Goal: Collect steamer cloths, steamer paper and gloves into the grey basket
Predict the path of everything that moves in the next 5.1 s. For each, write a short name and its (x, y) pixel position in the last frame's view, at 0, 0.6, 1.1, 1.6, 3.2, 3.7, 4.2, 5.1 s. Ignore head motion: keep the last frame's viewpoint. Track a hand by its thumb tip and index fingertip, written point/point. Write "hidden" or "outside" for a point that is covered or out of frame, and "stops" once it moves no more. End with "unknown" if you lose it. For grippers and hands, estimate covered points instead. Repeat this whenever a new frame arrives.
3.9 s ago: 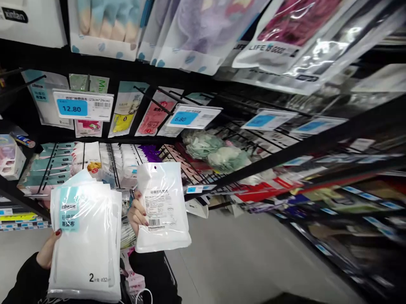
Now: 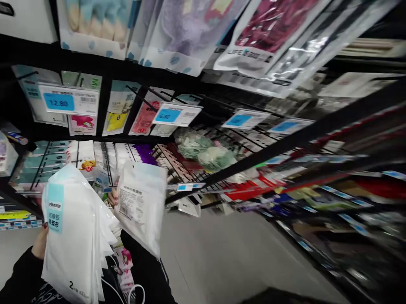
stack of white steamer cloth packs: (73, 236) (80, 238) (78, 238) (78, 240) (73, 235) (83, 231) (80, 235) (67, 231)
left hand: (52, 223)/(54, 223) (51, 228)/(61, 225) (57, 236)/(64, 230) unknown

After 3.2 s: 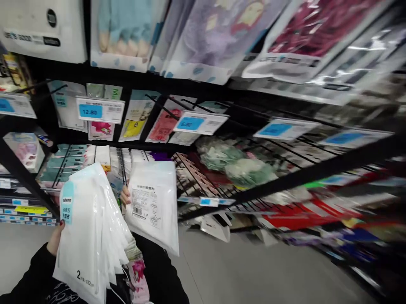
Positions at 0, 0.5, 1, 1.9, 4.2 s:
stack of white steamer cloth packs: (88, 235) (98, 232) (95, 235) (82, 230) (91, 234)
left hand: (68, 221)/(73, 217) (73, 221)/(83, 217) (73, 232)/(85, 219) (73, 218)/(75, 210) (70, 225)/(78, 218)

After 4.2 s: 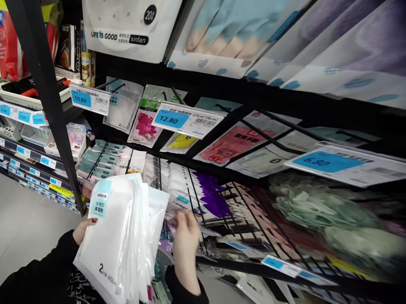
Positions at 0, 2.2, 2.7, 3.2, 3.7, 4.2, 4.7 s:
stack of white steamer cloth packs: (117, 238) (128, 247) (123, 252) (120, 250) (119, 247) (108, 247) (107, 234)
white steamer cloth pack: hidden hidden hidden hidden (120, 247) (164, 247) (240, 271)
left hand: (99, 220)/(106, 216) (101, 223)/(101, 219) (99, 239)/(108, 223) (108, 236)/(113, 223) (112, 236)/(114, 217) (106, 224)/(107, 214) (98, 218)/(96, 213)

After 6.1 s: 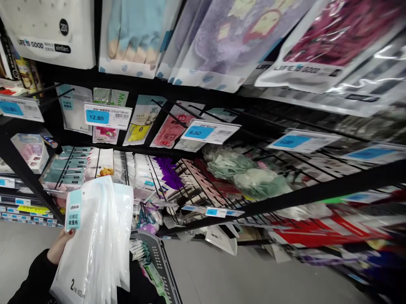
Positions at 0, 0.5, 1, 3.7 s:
left hand: (76, 228)/(77, 226) (76, 230)/(77, 225) (81, 228)/(83, 223) (82, 225)/(89, 218)

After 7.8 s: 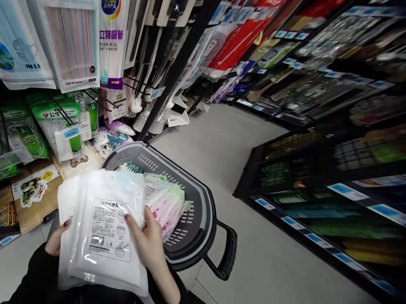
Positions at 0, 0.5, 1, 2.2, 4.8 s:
stack of white steamer cloth packs: (98, 232) (102, 237) (85, 231) (88, 235) (88, 234)
white steamer cloth pack: (108, 228) (106, 233) (227, 247) (146, 193) hidden
right hand: (129, 215)/(131, 210) (130, 213)/(129, 214) (172, 202)/(157, 197) (148, 186)/(149, 186) (183, 182)/(185, 182)

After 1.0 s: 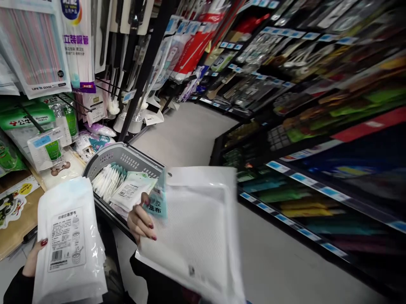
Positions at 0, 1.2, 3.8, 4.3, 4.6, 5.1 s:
stack of white steamer cloth packs: (69, 243) (72, 247) (72, 246) (73, 248) (78, 245) (73, 260)
white steamer cloth pack: (193, 232) (127, 193) hidden hidden hidden hidden
white steamer cloth pack: hidden hidden (142, 178) (129, 192) (126, 193) hidden
white steamer cloth pack: hidden hidden hidden hidden (77, 244) (104, 216)
left hand: (52, 240)/(56, 231) (54, 242)/(58, 230) (57, 239)/(58, 234) (58, 237)/(61, 236) (60, 235)/(67, 228) (61, 231)/(65, 224)
right hand: (148, 199)/(135, 196) (129, 186)/(130, 185) (157, 178)/(159, 177) (130, 182)/(133, 183) (96, 219)/(101, 208) (117, 210)/(117, 207)

